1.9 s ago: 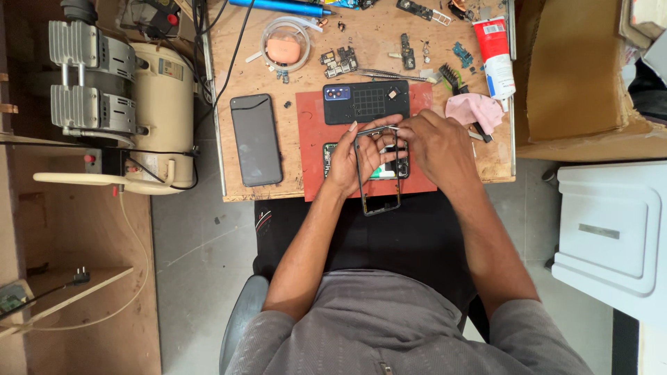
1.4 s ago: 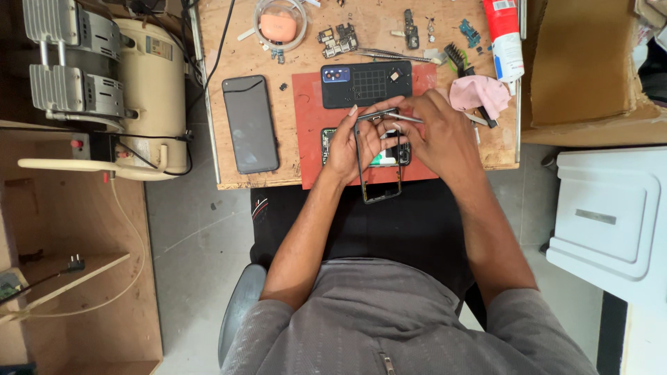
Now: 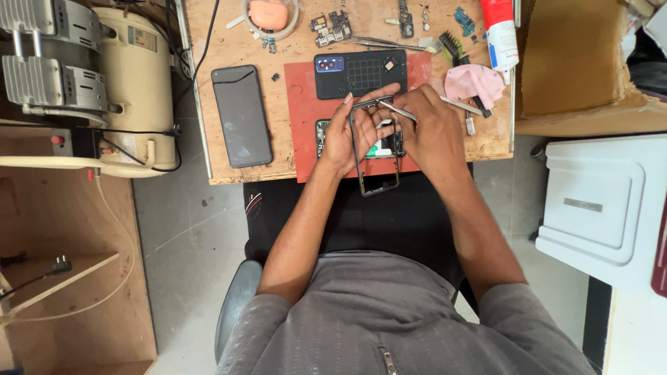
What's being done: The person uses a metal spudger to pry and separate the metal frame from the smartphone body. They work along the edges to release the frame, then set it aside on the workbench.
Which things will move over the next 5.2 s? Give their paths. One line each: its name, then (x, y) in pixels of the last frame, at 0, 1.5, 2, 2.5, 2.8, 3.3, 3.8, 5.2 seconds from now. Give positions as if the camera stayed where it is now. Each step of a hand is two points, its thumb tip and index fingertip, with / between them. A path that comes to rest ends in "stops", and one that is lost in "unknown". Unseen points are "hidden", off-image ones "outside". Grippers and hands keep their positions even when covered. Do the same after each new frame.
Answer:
black phone frame: (374, 146) (375, 132) (375, 132) (383, 135) (384, 138) (385, 137) (384, 140) (385, 144)
metal tweezers: (404, 112) (374, 120) (378, 116) (376, 117) (381, 118) (381, 119) (377, 121) (372, 127)
left hand: (349, 93)/(395, 88) (334, 105)/(369, 81) (334, 105)/(371, 80) (325, 101)/(380, 84) (320, 101)/(384, 82) (324, 101)/(385, 86) (319, 101)/(388, 83) (318, 102)/(391, 90)
right hand: (401, 114)/(400, 104) (380, 126)/(372, 111) (387, 125)/(377, 111) (396, 131)/(376, 112) (395, 127)/(378, 109) (389, 126)/(375, 109) (386, 128)/(373, 113) (379, 132)/(367, 119)

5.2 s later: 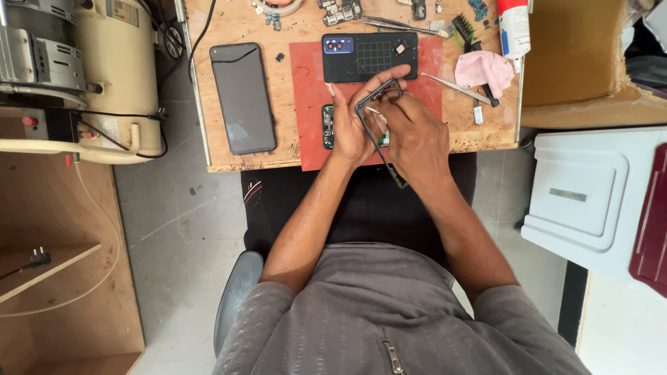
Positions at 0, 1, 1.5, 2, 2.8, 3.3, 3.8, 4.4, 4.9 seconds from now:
black phone frame: (393, 131) (390, 143) (388, 143) (387, 146) (384, 145) (382, 148) (383, 145) (383, 154) (383, 154)
metal tweezers: (380, 114) (386, 109) (389, 106) (395, 98) (391, 100) (388, 102) (387, 100) (381, 106) (379, 109)
left hand: (324, 85)/(400, 74) (336, 92)/(403, 78) (335, 90)/(392, 81) (335, 85)/(397, 79) (335, 84)/(399, 85) (333, 85)/(395, 81) (333, 88)/(392, 84) (339, 86)/(404, 95) (340, 85)/(400, 90)
right hand: (387, 119)/(376, 105) (378, 108)/(371, 101) (372, 105)/(369, 99) (371, 106)/(371, 96) (365, 105)/(368, 97) (367, 100)/(369, 103) (367, 99)/(367, 99) (377, 113)/(367, 105) (376, 111)/(383, 102)

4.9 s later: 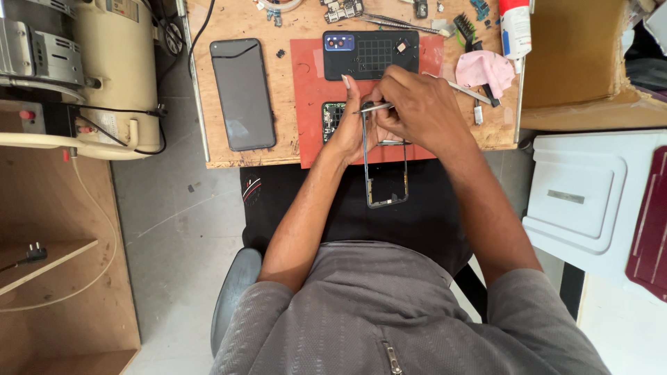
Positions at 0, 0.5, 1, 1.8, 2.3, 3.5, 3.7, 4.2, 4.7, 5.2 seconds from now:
black phone frame: (386, 152) (382, 150) (379, 123) stops
metal tweezers: (384, 106) (462, 89) (442, 104) (427, 114) (427, 109) (416, 94) (428, 108) (419, 98) (422, 102) (436, 116)
left hand: (343, 81)/(404, 87) (390, 113)/(403, 83) (394, 110)/(420, 81) (398, 139)/(400, 90) stops
right hand: (380, 108)/(387, 98) (461, 98)/(455, 77) (444, 110)/(443, 91) (429, 117)/(425, 104) (429, 118)/(424, 107) (424, 113)/(414, 95) (436, 121)/(427, 109) (431, 120)/(420, 102) (429, 120)/(420, 104) (435, 118)/(427, 106)

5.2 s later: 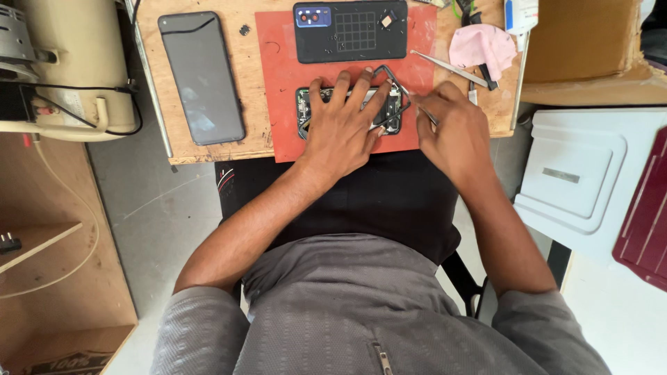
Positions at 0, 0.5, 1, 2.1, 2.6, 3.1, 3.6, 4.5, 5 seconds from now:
black phone frame: (354, 112) (355, 112) (356, 112) (399, 128) (413, 147) (415, 140) (424, 128) (414, 155) (416, 97)
metal tweezers: (421, 108) (408, 85) (416, 88) (486, 113) (535, 98) (539, 96) (561, 91) (473, 97) (468, 79)
left hand: (378, 132)/(386, 79) (378, 132)/(387, 79) (377, 131)/(387, 80) (415, 168)/(389, 75) (385, 136)/(403, 129) (381, 130)/(400, 125) (376, 128)/(394, 124) (389, 133)/(415, 98) (379, 70)/(415, 55)
right hand: (420, 110)/(411, 97) (415, 89)/(401, 74) (421, 90)/(413, 73) (451, 121)/(450, 105) (483, 98)/(484, 93) (487, 96)/(485, 93) (509, 87)/(502, 94) (439, 91)/(435, 92) (456, 74)/(460, 61)

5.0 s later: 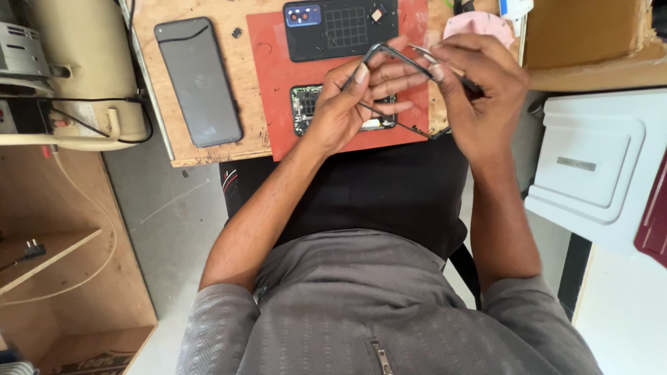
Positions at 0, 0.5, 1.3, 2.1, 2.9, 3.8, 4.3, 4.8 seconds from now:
black phone frame: (401, 92) (388, 93) (385, 95) stops
metal tweezers: (450, 70) (391, 72) (379, 70) (381, 71) (373, 70) (383, 78) (379, 81) (386, 71)
left hand: (362, 68)/(398, 50) (334, 71)/(367, 46) (336, 78)/(364, 53) (332, 78)/(361, 49) (340, 83)/(364, 56) (333, 75)/(366, 57) (335, 73)/(369, 62) (335, 75)/(367, 54)
right hand: (439, 66)/(441, 53) (394, 76)/(393, 65) (391, 82)/(382, 72) (390, 80)/(383, 73) (390, 84)/(375, 73) (388, 82)/(382, 73) (389, 81)/(382, 69) (399, 77)/(390, 71)

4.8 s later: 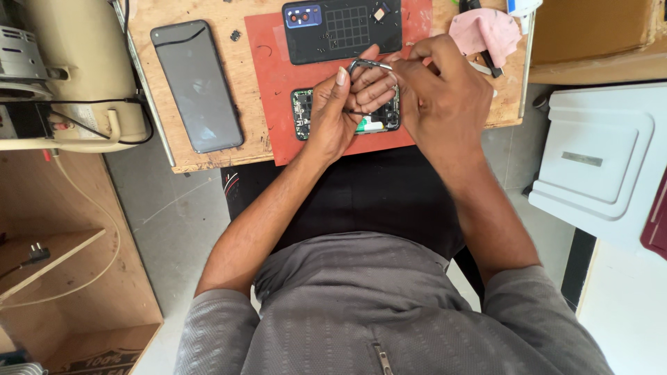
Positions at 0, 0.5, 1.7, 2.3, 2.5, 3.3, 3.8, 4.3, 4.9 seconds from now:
black phone frame: (390, 94) (391, 95) (403, 57) (420, 12) (436, 11) (415, 51) (415, 39) (409, 41) (409, 37)
metal tweezers: (394, 69) (384, 65) (380, 84) (491, 29) (514, 30) (450, 92) (424, 85) stops
left hand: (340, 71)/(373, 49) (344, 76)/(376, 56) (376, 87)/(385, 80) (389, 91)/(396, 56) (404, 91)/(412, 54) (366, 91)/(365, 51) (366, 92)/(372, 49) (367, 91)/(371, 48) (366, 90)/(372, 43)
right hand: (408, 75)/(398, 69) (400, 73)/(387, 65) (386, 94)/(382, 81) (470, 36)/(481, 32) (492, 20)/(497, 26) (447, 82)/(453, 50) (383, 73)/(384, 71) (383, 73)/(385, 69) (387, 68)/(389, 65)

